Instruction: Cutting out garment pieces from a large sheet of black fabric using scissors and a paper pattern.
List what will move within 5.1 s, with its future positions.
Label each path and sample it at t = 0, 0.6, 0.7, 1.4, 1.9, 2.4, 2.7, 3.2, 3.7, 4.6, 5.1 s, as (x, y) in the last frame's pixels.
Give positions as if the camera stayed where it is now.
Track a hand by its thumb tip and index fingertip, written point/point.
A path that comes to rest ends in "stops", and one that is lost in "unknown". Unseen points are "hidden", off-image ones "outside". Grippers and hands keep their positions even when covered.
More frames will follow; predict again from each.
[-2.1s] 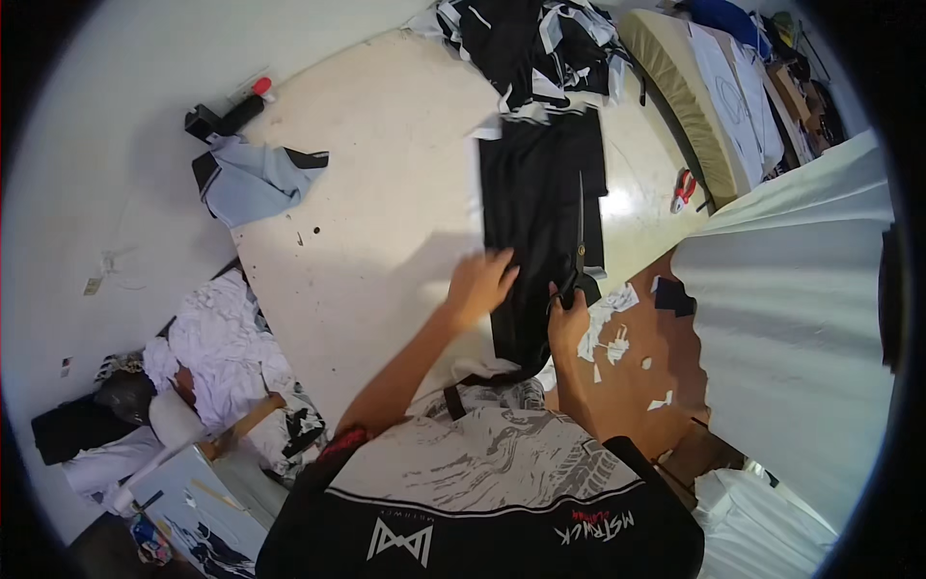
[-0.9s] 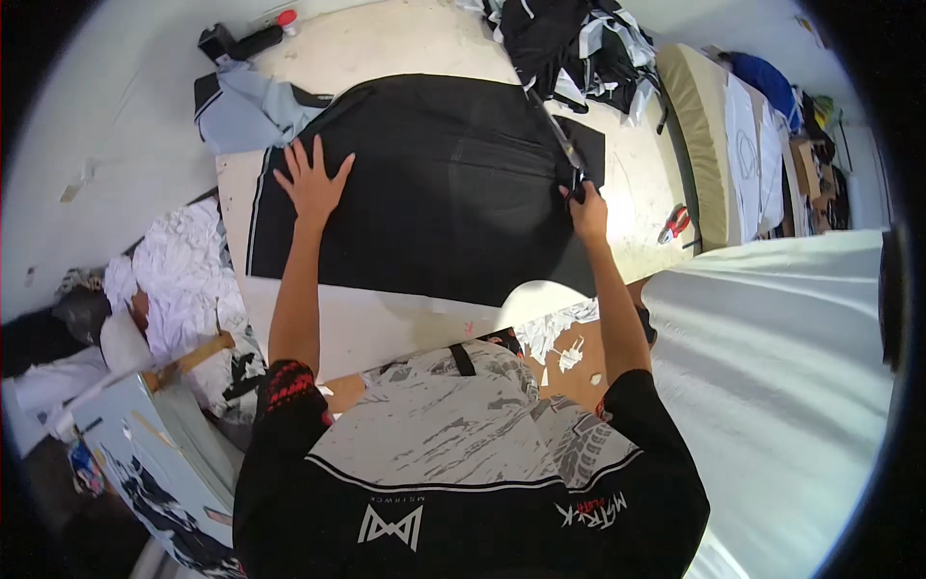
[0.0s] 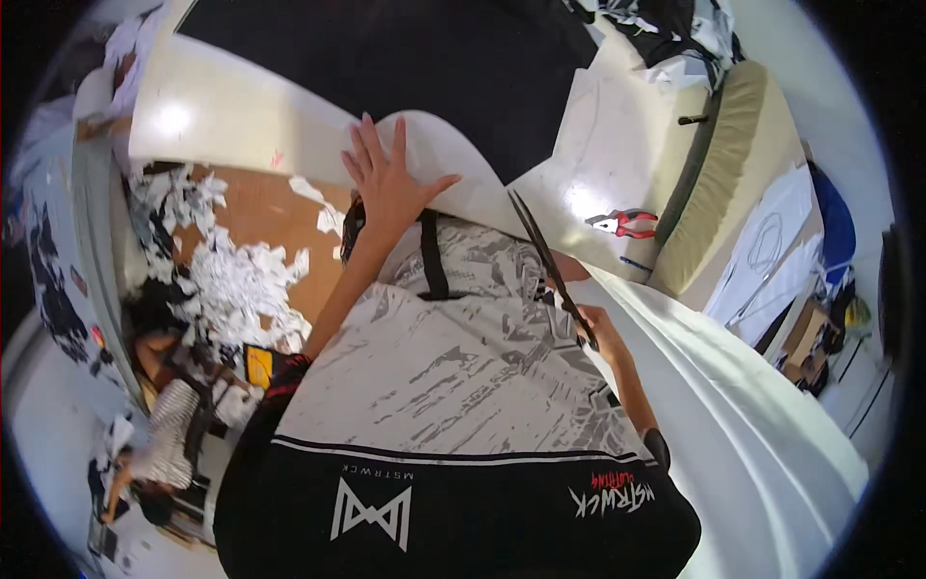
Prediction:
large black scissors: (553, 269) (535, 227) (527, 221) (534, 219) (530, 209) (534, 200) (519, 183) (521, 175) (500, 163) (497, 111) (469, 93)
white fabric offcut strip: (441, 162) (446, 166) (446, 166) (460, 174) (455, 172) (449, 171) (438, 178) (418, 190) (400, 206) (373, 219) (370, 212)
right hand: (575, 314)/(584, 328) (546, 277)/(551, 280) (538, 270)/(549, 275) (545, 266)/(556, 281) (541, 255)/(551, 267) (548, 246)/(564, 260) (539, 233)/(554, 243) (547, 224)/(569, 230) (540, 204)/(566, 209) (553, 134)/(581, 120) (524, 103)/(548, 84)

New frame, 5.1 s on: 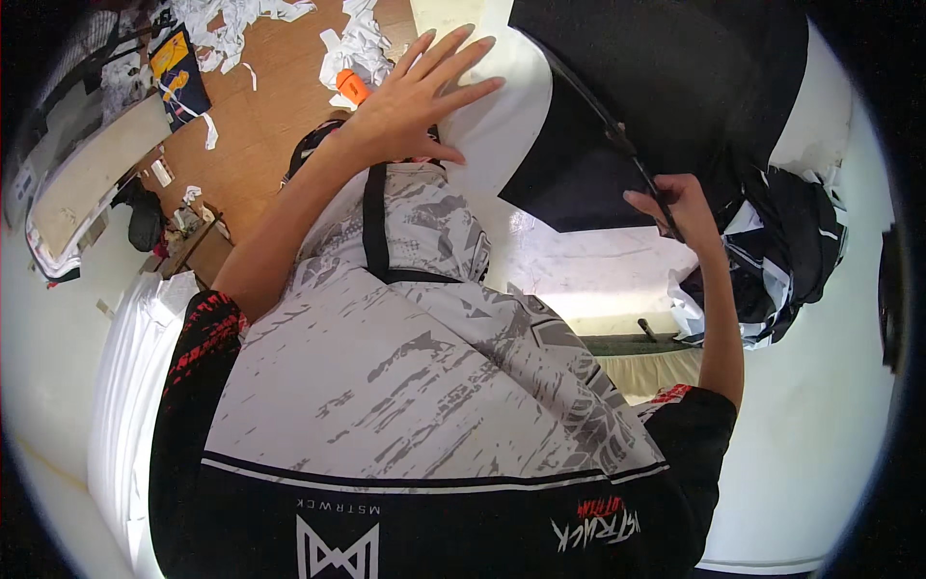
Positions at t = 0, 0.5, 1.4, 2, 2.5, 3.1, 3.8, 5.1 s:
large black scissors: (618, 136) (606, 130) (522, 155) (523, 164) (521, 168) (530, 160) (541, 142) (541, 159)
white fabric offcut strip: (506, 123) (505, 130) (542, 135) (550, 155) (548, 162) (550, 171) (549, 174) (528, 190)
left hand: (459, 157)/(508, 85) (457, 157)/(500, 87) (506, 71)/(535, 42) (513, 87)/(540, 63) (510, 93)/(541, 69) (508, 108)/(538, 87) (505, 122)/(537, 101) (551, 110)/(586, 34)
right hand: (628, 195)/(654, 214) (607, 198)/(651, 214) (487, 204)/(488, 231) (487, 213)/(483, 238) (485, 218)/(480, 237) (491, 208)/(489, 234) (503, 191)/(502, 214) (499, 209)/(498, 229)

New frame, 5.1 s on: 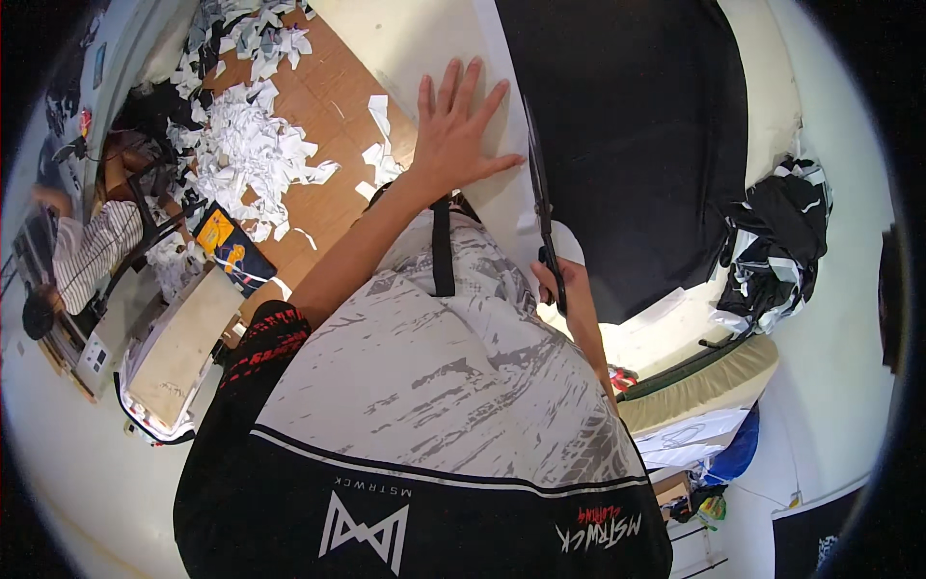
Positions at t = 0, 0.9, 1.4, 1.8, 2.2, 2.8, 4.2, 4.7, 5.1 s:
large black scissors: (543, 206) (547, 179) (549, 150) (556, 132) (560, 103) (563, 60) (670, 256) (641, 302) (618, 312)
black fabric sleeve panel: (637, 138) (637, 138) (637, 138) (637, 138) (637, 138) (637, 138) (637, 138) (637, 138) (687, 254)
white fabric offcut strip: (538, 232) (540, 227) (546, 244) (561, 258) (561, 259) (564, 250) (573, 290) (560, 316) hidden
left hand: (523, 158)/(508, 85) (532, 188)/(522, 110) (534, 195)/(528, 116) (538, 195)/(534, 120) (544, 200)/(539, 124) (553, 205)/(543, 126) (536, 305)/(540, 297) (524, 305)/(528, 293) (559, 221)/(582, 187)
right hand: (529, 263)/(538, 282) (533, 238)/(541, 256) (537, 212)/(547, 234) (545, 192)/(556, 218) (551, 158)/(563, 191) (552, 94)/(560, 129) (644, 280)/(629, 303) (616, 325)/(603, 340) (591, 340)/(584, 353)

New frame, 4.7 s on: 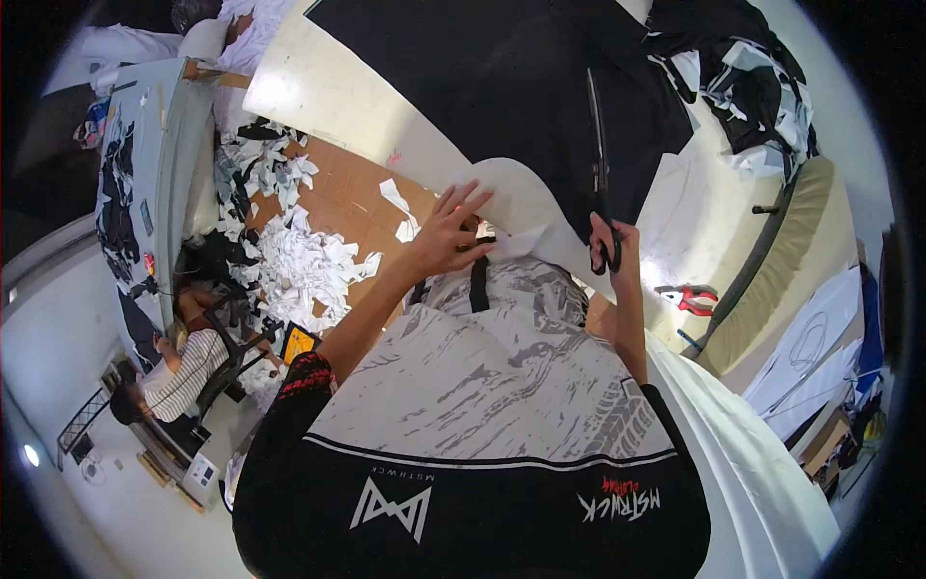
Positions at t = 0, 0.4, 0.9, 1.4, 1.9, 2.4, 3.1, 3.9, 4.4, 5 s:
large black scissors: (600, 174) (586, 201) (627, 216) (641, 218) (653, 223) (645, 231) (677, 233) (836, 171) (566, 149) hidden
black fabric sleeve panel: (528, 87) (502, 62) (410, 52) (464, 109) (467, 100) hidden hidden hidden hidden hidden
black shirt panel with white logos: hidden hidden hidden hidden hidden (685, 5) (736, 16) hidden (365, 8) outside
left hand: (483, 247)/(482, 233) (470, 158)/(459, 116) (464, 158)/(435, 113) (437, 94)/(429, 62) (450, 61)/(440, 51) (611, 42)/(619, 17) outside unknown
right hand: (593, 215)/(597, 244) (579, 249)/(587, 272) (612, 261)/(614, 289) (624, 258)/(619, 283) (636, 249)/(622, 278) (625, 253)/(610, 280) (643, 252)/(632, 283) (735, 125)/(751, 134) (481, 221)/(483, 199) unknown

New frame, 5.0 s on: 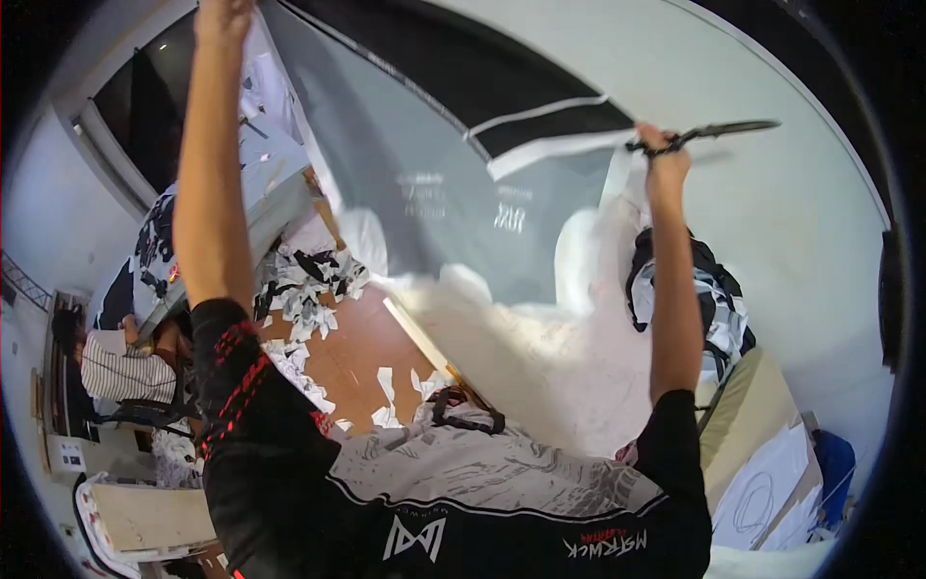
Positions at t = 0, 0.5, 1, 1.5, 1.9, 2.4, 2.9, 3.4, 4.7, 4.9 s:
large black scissors: (697, 133) (694, 185) (617, 287) (570, 406) (611, 437) (738, 278) (694, 371) (595, 411) (581, 443) (545, 471)
black shirt panel with white logos: (456, 166) (486, 225) (564, 297) (571, 306) (555, 301) (584, 227) (551, 224) (535, 281) (518, 251) (520, 247)
left hand: outside (393, 331)/(402, 329) (537, 376)/(538, 367) (481, 275)/(493, 256) (470, 244)/(478, 240) (504, 83)/(509, 79) (408, 144)/(417, 137) (409, 213)/(414, 203) (503, 214)/(499, 194) (486, 283)/(489, 262)
right hand: (641, 122)/(655, 131) (666, 223)/(670, 224) (603, 320)/(615, 328) (560, 433)/(571, 436) (591, 460)/(595, 461) (712, 321)/(713, 320) (647, 401)/(651, 401) (577, 409)/(577, 416) (539, 461)/(540, 465) (510, 485)/(505, 494)

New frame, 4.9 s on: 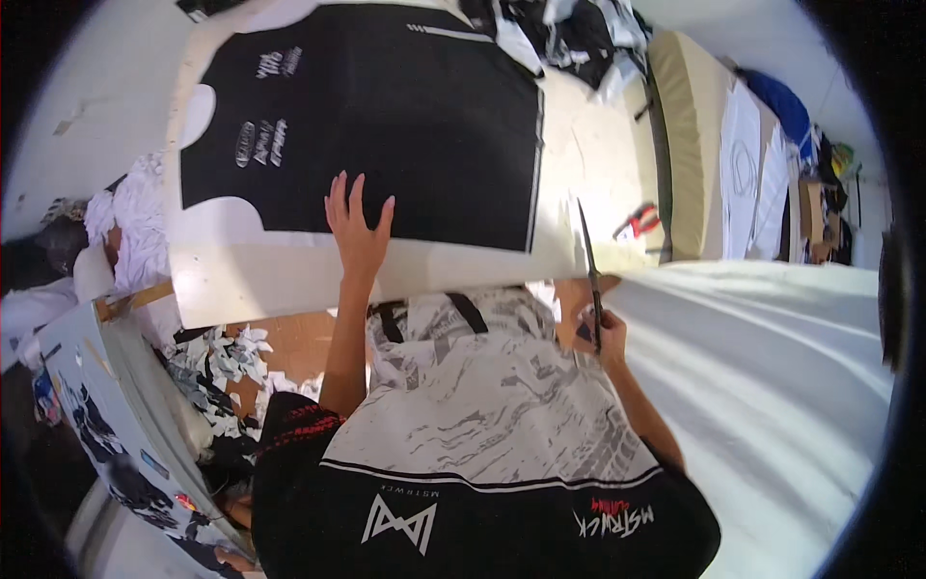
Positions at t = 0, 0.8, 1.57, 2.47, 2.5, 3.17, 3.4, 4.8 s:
large black scissors: (593, 275) (534, 264) (522, 257) (493, 253) (494, 253) (468, 244) (459, 243) (410, 233)
black shirt panel with white logos: (376, 127) (406, 186) (423, 193) (410, 179) (410, 178) (397, 168) (385, 168) (359, 157)
left hand: (388, 201)/(366, 178) (444, 275)/(443, 255) (441, 280)/(442, 261) (448, 283)/(445, 260) (449, 283)/(446, 260) (458, 279)/(454, 255) (458, 279)/(458, 256) (473, 284)/(463, 264)
right hand: (586, 312)/(587, 318) (571, 288)/(573, 290) (557, 278)/(568, 280) (530, 279)/(547, 278) (530, 280)/(547, 277) (500, 269)/(518, 267) (489, 268)/(512, 265) (441, 254)/(464, 252)

